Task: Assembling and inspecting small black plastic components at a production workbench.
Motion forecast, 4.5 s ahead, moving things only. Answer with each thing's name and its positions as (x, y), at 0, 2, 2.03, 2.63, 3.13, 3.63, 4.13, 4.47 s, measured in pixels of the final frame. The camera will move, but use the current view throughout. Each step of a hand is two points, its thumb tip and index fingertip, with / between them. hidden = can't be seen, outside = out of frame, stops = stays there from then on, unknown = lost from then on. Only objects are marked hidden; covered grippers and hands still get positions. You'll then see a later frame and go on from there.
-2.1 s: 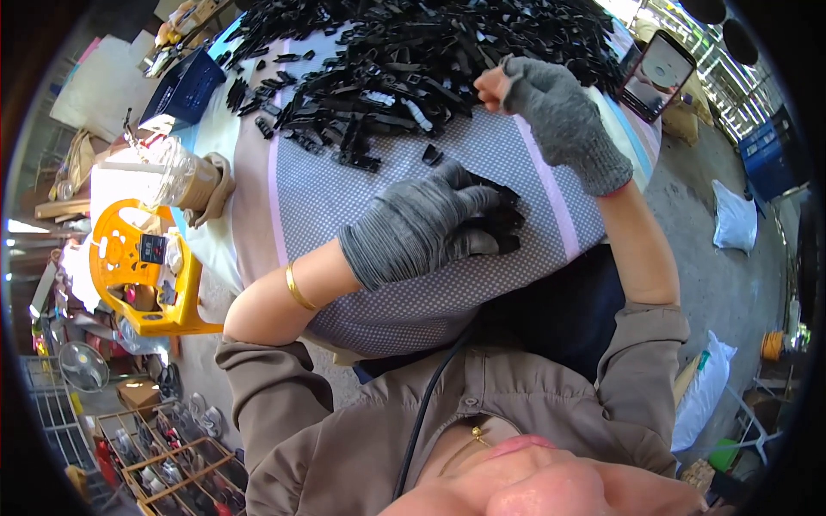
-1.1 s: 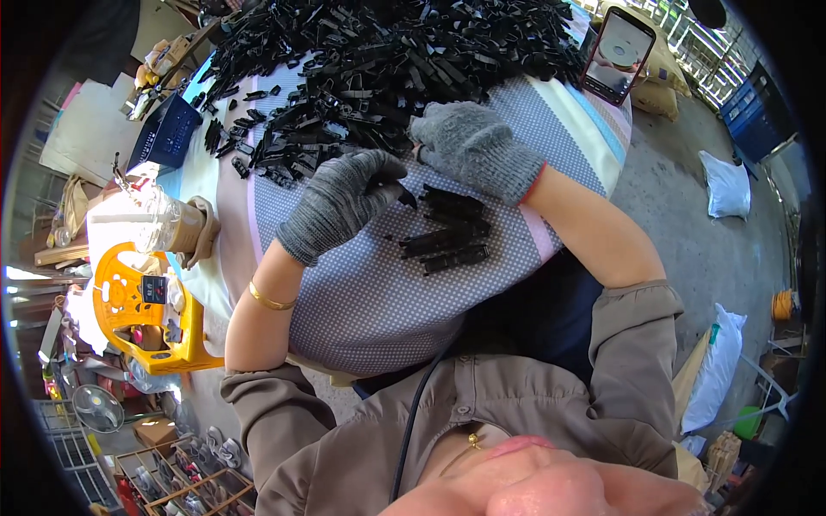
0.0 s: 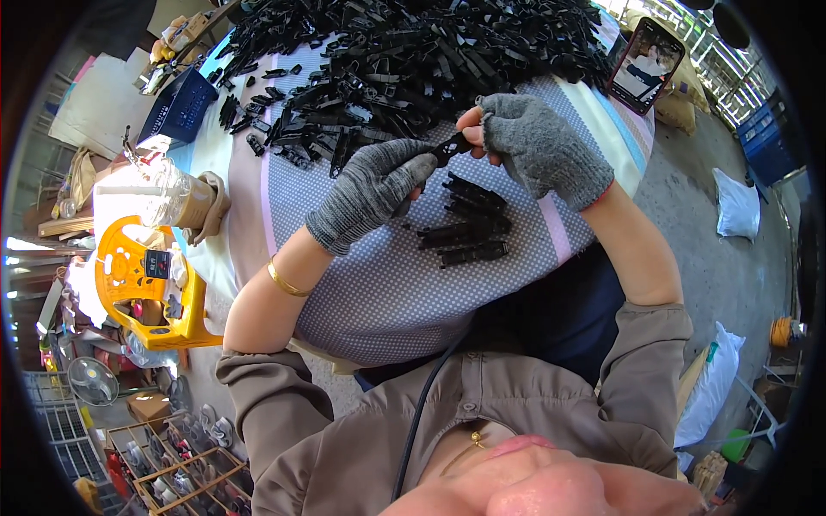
long black plastic lever: hidden hidden hidden (430, 175) (449, 159) (455, 159) (450, 172) hidden
small black plastic clip: hidden hidden hidden hidden hidden (474, 145) (462, 170) hidden
left hand: (431, 160)/(436, 167) (407, 144)/(418, 124) (410, 146)/(419, 126) (418, 190)/(426, 169) (440, 175)/(443, 160) (445, 169)/(449, 172) (438, 177)/(441, 175) (470, 201)/(474, 184)
right hand: (468, 129)/(462, 131) (496, 103)/(505, 99) (495, 107)/(505, 102) (510, 149)/(501, 128) (489, 148)/(488, 136) (475, 135)/(463, 134) (467, 142)/(457, 147) (421, 160)/(411, 146)

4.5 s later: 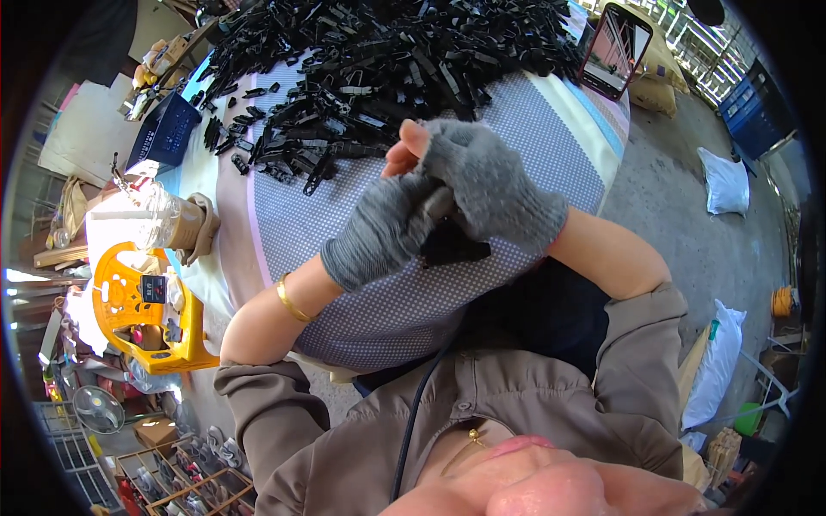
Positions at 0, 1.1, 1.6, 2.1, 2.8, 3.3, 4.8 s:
long black plastic lever: hidden hidden (397, 162) (431, 160) (424, 158) (408, 158) (426, 166)
small black plastic clip: hidden hidden (508, 122) (495, 128) (456, 145) (422, 162) (442, 160)
left hand: (446, 201)/(451, 184) (402, 173)/(399, 155) (388, 182)/(385, 170) (418, 174)/(426, 162) (413, 169)/(418, 158) (400, 160)/(417, 158) (412, 172)/(417, 164)
right hand: (392, 165)/(385, 153) (503, 110)/(499, 89) (530, 112)/(527, 99) (508, 107)/(504, 105) (486, 177)/(475, 168) (451, 165)/(436, 160) (449, 150)/(447, 146)

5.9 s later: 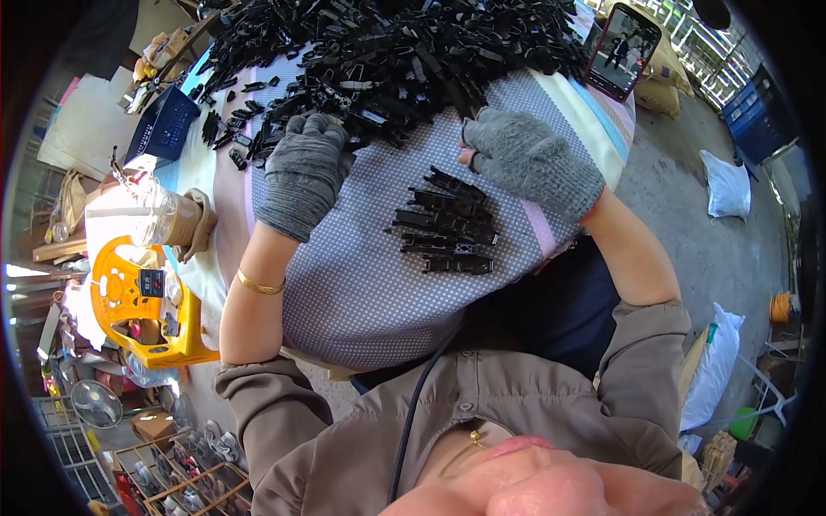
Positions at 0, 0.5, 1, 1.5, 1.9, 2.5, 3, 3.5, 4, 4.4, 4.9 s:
long black plastic lever: hidden (421, 158) (427, 159) (433, 178) hidden hidden hidden hidden hidden hidden hidden
long black plastic lever: hidden (303, 200) (303, 200) (303, 200) (303, 200) (311, 198) (341, 176) (382, 151) (389, 176) (383, 140) (398, 145)
small black plastic clip: hidden (456, 138) (448, 151) (451, 174) hidden hidden hidden hidden hidden hidden hidden
left hand: (341, 159)/(338, 139) (421, 170)/(432, 153) (417, 173)/(430, 156) (424, 189)/(432, 182) (445, 218)/(452, 195) (323, 207)/(313, 178) (385, 156)/(376, 138) (397, 166)/(399, 126) (383, 183)/(375, 166) (380, 158)/(379, 139) (388, 159)/(397, 146)
right hand: (468, 153)/(481, 142) (460, 130)/(454, 128) (451, 139)/(447, 139) (449, 146)/(443, 157) (396, 163)/(405, 186) (481, 91)/(485, 83) (512, 77)/(513, 60) (527, 97)/(524, 84) (525, 67)/(521, 52) (526, 77)/(532, 69) (544, 97)/(540, 85)

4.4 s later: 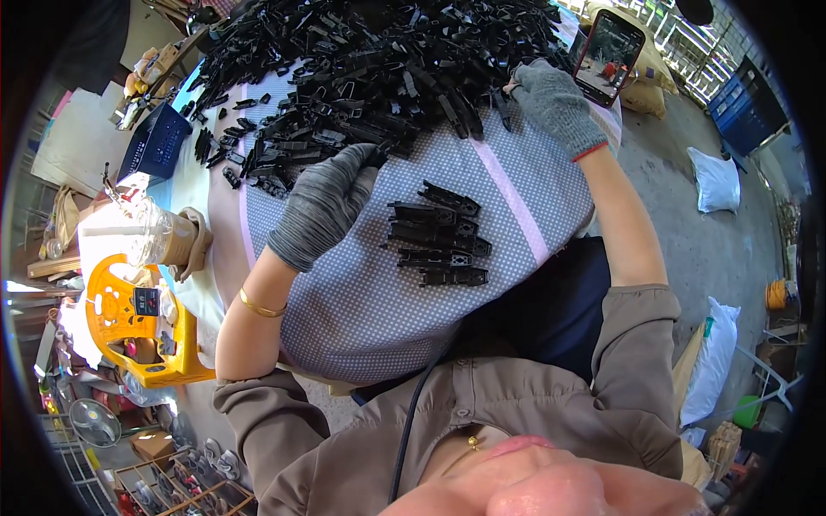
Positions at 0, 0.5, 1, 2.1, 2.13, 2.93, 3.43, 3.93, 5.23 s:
long black plastic lever: (376, 159) (392, 164) (401, 163) (421, 185) (418, 179) (406, 187) hidden hidden hidden
small black plastic clip: hidden hidden (503, 116) (437, 168) (438, 167) (428, 176) hidden hidden hidden
left hand: (373, 175)/(371, 157) (381, 177)/(389, 163) (385, 180)/(393, 165) (407, 202)/(424, 178) (407, 200)/(423, 177) (407, 189)/(415, 183) (437, 225)/(445, 213) (390, 178)/(392, 148) (396, 193)/(392, 174)
right hand: (513, 89)/(518, 80) (531, 108)/(527, 96) (510, 115)/(512, 104) (444, 162)/(428, 147) (446, 159)/(432, 148) (435, 161)/(427, 159) (397, 149)/(386, 183) (530, 79)/(529, 76) (461, 126)/(449, 128)

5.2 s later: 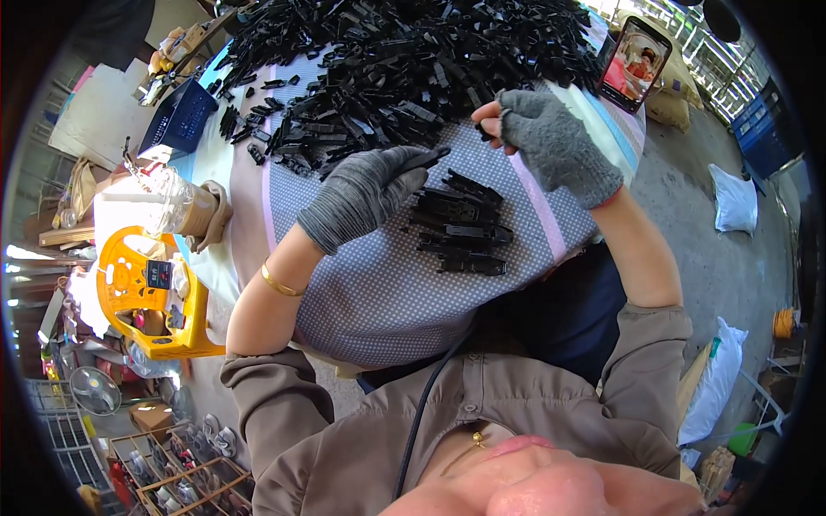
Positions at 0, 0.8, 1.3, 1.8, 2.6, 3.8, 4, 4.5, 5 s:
long black plastic lever: hidden hidden hidden hidden hidden (419, 138) (450, 157) (443, 163) hidden
small black plastic clip: (485, 130) (461, 142) (457, 152) hidden hidden hidden hidden hidden hidden
small black plastic clip: hidden hidden hidden hidden hidden (509, 117) (480, 143) (457, 159) hidden
left hand: (421, 178)/(418, 160) (430, 172)/(438, 174) (434, 178)/(444, 183) (458, 197)/(464, 189) (385, 160)/(385, 118) (396, 146)/(416, 137) (436, 164)/(448, 160) (436, 173)/(439, 160) (462, 208)/(471, 189)
right hand: (488, 118)/(477, 119) (463, 131)/(452, 132) (460, 139)/(450, 139) (452, 114)/(429, 158) (532, 81)/(528, 69) (515, 110)/(507, 101) (483, 128)/(472, 130) (461, 145)/(451, 146) (433, 127)/(408, 162)

